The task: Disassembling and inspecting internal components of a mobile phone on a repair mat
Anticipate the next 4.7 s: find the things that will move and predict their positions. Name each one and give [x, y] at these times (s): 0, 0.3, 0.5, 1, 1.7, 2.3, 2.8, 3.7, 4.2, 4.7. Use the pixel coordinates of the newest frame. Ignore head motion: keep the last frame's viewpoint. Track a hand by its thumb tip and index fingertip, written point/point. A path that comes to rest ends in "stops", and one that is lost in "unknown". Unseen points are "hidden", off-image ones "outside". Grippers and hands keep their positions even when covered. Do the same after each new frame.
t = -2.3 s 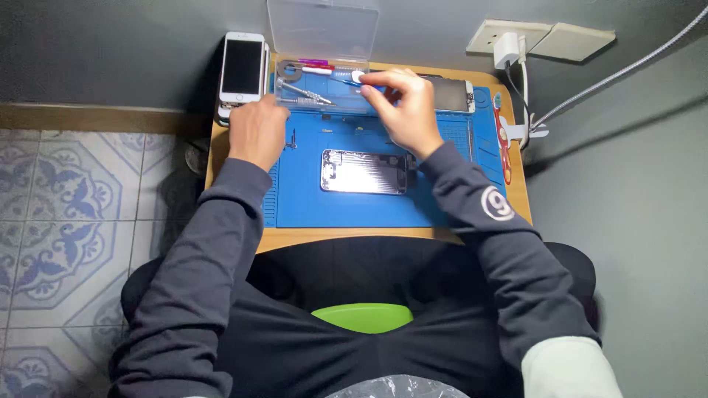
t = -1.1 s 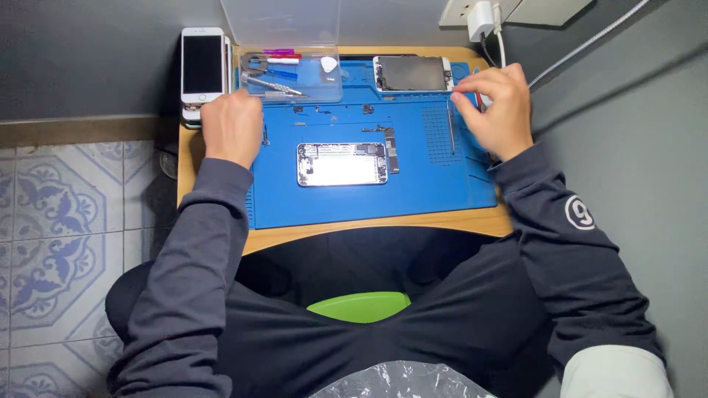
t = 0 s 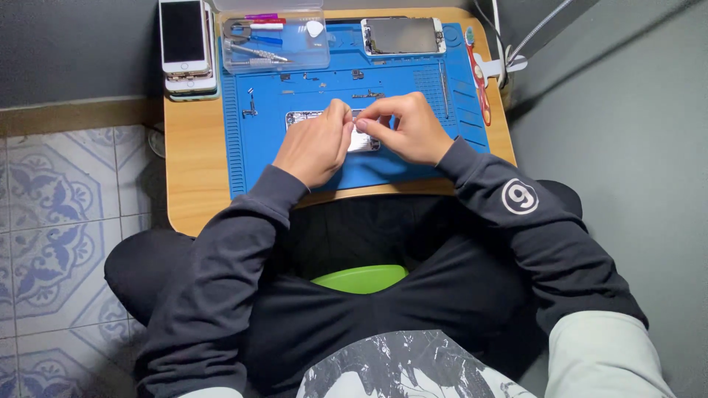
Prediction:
left hand: [345, 124]/[344, 123] [349, 127]/[346, 127] [350, 124]/[347, 125] [347, 125]/[349, 124] [354, 119]/[350, 122] [357, 118]/[350, 122] [356, 116]/[355, 116] [355, 119]/[354, 111] [359, 122]/[358, 123] [358, 122]/[358, 120]
right hand: [360, 122]/[354, 122] [356, 123]/[353, 133] [352, 119]/[349, 128] [353, 121]/[350, 131] [355, 116]/[358, 123] [359, 112]/[360, 116] [357, 113]/[360, 116] [361, 117]/[361, 115] [361, 116]/[360, 108] [362, 114]/[363, 115]

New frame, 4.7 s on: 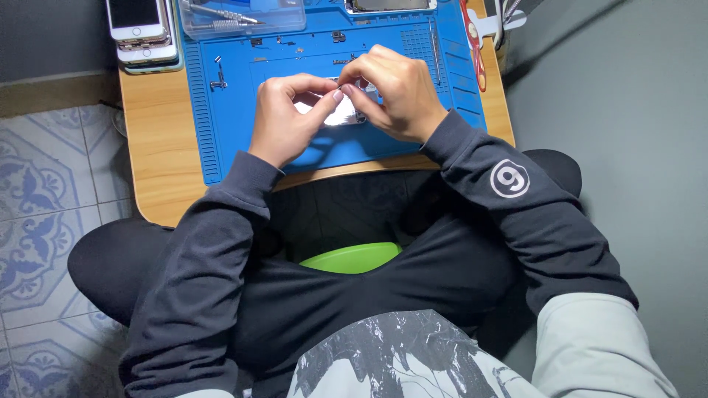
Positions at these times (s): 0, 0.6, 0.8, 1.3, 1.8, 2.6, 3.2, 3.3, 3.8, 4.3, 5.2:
tiny silver button piece: [218, 60] [218, 60] [218, 60] [218, 60] [218, 60] [218, 60] [218, 60] [218, 60] [218, 60] [218, 60] [275, 60]
left hand: [342, 91]/[341, 90] [341, 89]/[340, 82] [341, 86]/[341, 84] [334, 89]/[333, 93] [277, 136]/[275, 118] [277, 131]/[273, 123] [278, 133]/[271, 106] [277, 134]/[269, 106] [277, 134]/[269, 109] [268, 132]/[264, 97] [205, 54]/[211, 57]
right hand: [344, 82]/[346, 83] [342, 82]/[347, 82] [344, 82]/[348, 84] [343, 86]/[346, 88] [306, 113]/[311, 111] [305, 117]/[302, 121] [303, 127]/[298, 120] [302, 126]/[299, 122] [308, 124]/[303, 123] [300, 133]/[304, 125] [305, 130]/[305, 105]

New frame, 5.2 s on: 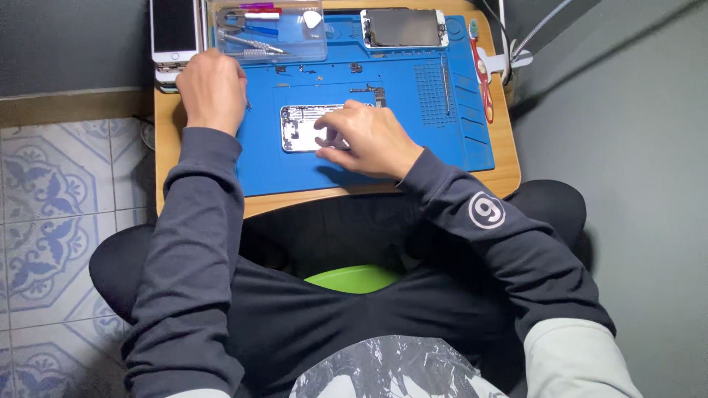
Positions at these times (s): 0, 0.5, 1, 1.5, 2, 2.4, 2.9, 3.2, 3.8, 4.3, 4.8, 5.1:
tiny silver button piece: [296, 88] [333, 90] [327, 106] [321, 112] [313, 120] [310, 120] [302, 129] [292, 142] [295, 146] hidden hidden hidden
left hand: [231, 79]/[236, 82] [328, 90]/[331, 91] [328, 106]/[324, 93] [325, 114]/[315, 103] [313, 121]/[308, 112] [311, 122]/[311, 119] [302, 131]/[300, 129] [283, 148]/[284, 145] [293, 149]/[292, 148] stops
right hand: [319, 153]/[321, 130] [335, 93]/[331, 78] [335, 106]/[332, 105] [329, 114]/[329, 114] [317, 123]/[322, 123] [313, 123]/[317, 124] [308, 126]/[311, 129] [305, 139]/[305, 140] [301, 144]/[307, 145] [313, 153]/[311, 151] stops

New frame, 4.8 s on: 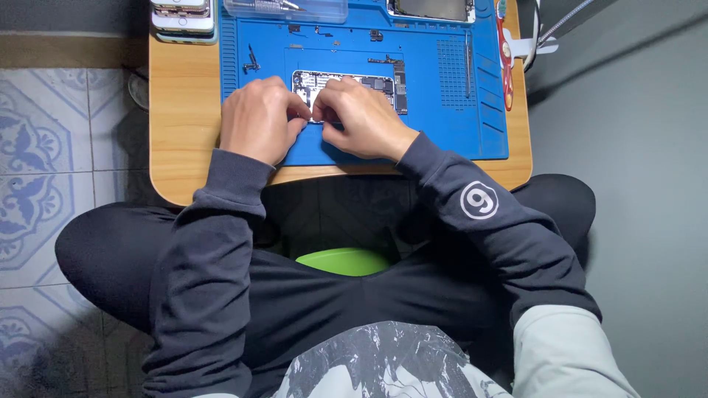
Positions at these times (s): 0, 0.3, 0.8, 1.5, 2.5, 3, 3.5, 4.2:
black flex cable with bracket: [251, 61] [251, 61] [251, 61] [251, 61] [260, 67] [265, 70] [329, 110] [316, 117]
left hand: [297, 118]/[302, 118] [300, 121]/[305, 121] [300, 120]/[303, 120] [257, 86]/[266, 86] [254, 59]/[249, 68] [258, 53]/[250, 61] [321, 106]/[316, 108] [297, 115]/[293, 112]
right hand: [328, 125]/[324, 121] [334, 124]/[329, 120] [338, 126]/[335, 122] [369, 96]/[366, 84] [426, 82]/[431, 78] [406, 96]/[409, 89] [341, 112]/[342, 106] [334, 121]/[334, 114]

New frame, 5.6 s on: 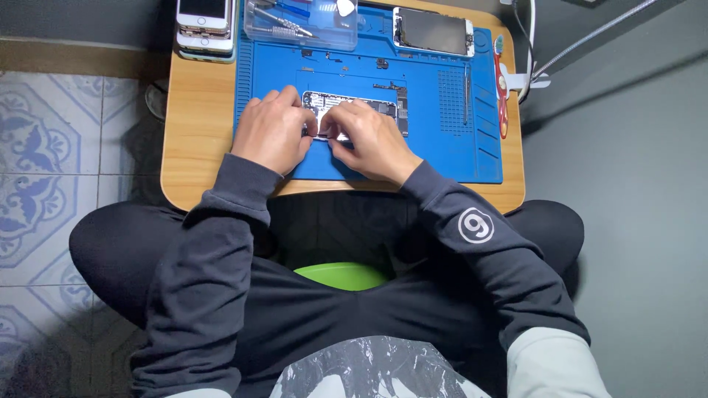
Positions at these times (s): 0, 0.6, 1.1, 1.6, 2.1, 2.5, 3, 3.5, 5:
left hand: [307, 139]/[304, 137] [305, 137]/[304, 135] [305, 138]/[305, 136] [311, 139]/[313, 135] [309, 133]/[313, 134] [308, 135]/[311, 135] [309, 135]/[311, 133] [306, 133]/[308, 135] [307, 141]/[307, 79]

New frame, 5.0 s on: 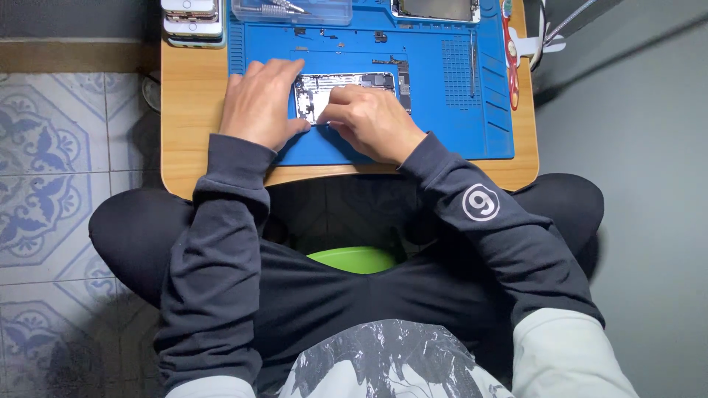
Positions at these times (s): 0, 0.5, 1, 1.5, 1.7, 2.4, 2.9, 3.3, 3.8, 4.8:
open silver phone housing: [345, 98] [344, 98] [354, 102] [357, 91] [356, 93] [360, 88] stops
metal tweezers: [473, 67] [473, 67] [473, 67] [473, 67] [473, 67] [473, 67] [473, 67] [474, 68] [478, 44] [374, 112]
left hand: [306, 126]/[301, 60] [307, 128]/[320, 67] [305, 111]/[321, 72] [321, 112]/[330, 81] [324, 106]/[319, 112] [324, 97]/[320, 107] [323, 92]/[314, 104] [317, 94]/[315, 101] [320, 91]/[311, 109] [315, 97]/[311, 112]
right hand: [335, 120]/[327, 121] [338, 122]/[325, 119] [373, 82]/[370, 64] [381, 81]/[380, 73] [380, 79]/[378, 75] [381, 81]/[378, 68] [480, 47]/[486, 42] [471, 57]/[479, 51] [481, 50]/[471, 46] [362, 107]/[357, 106]

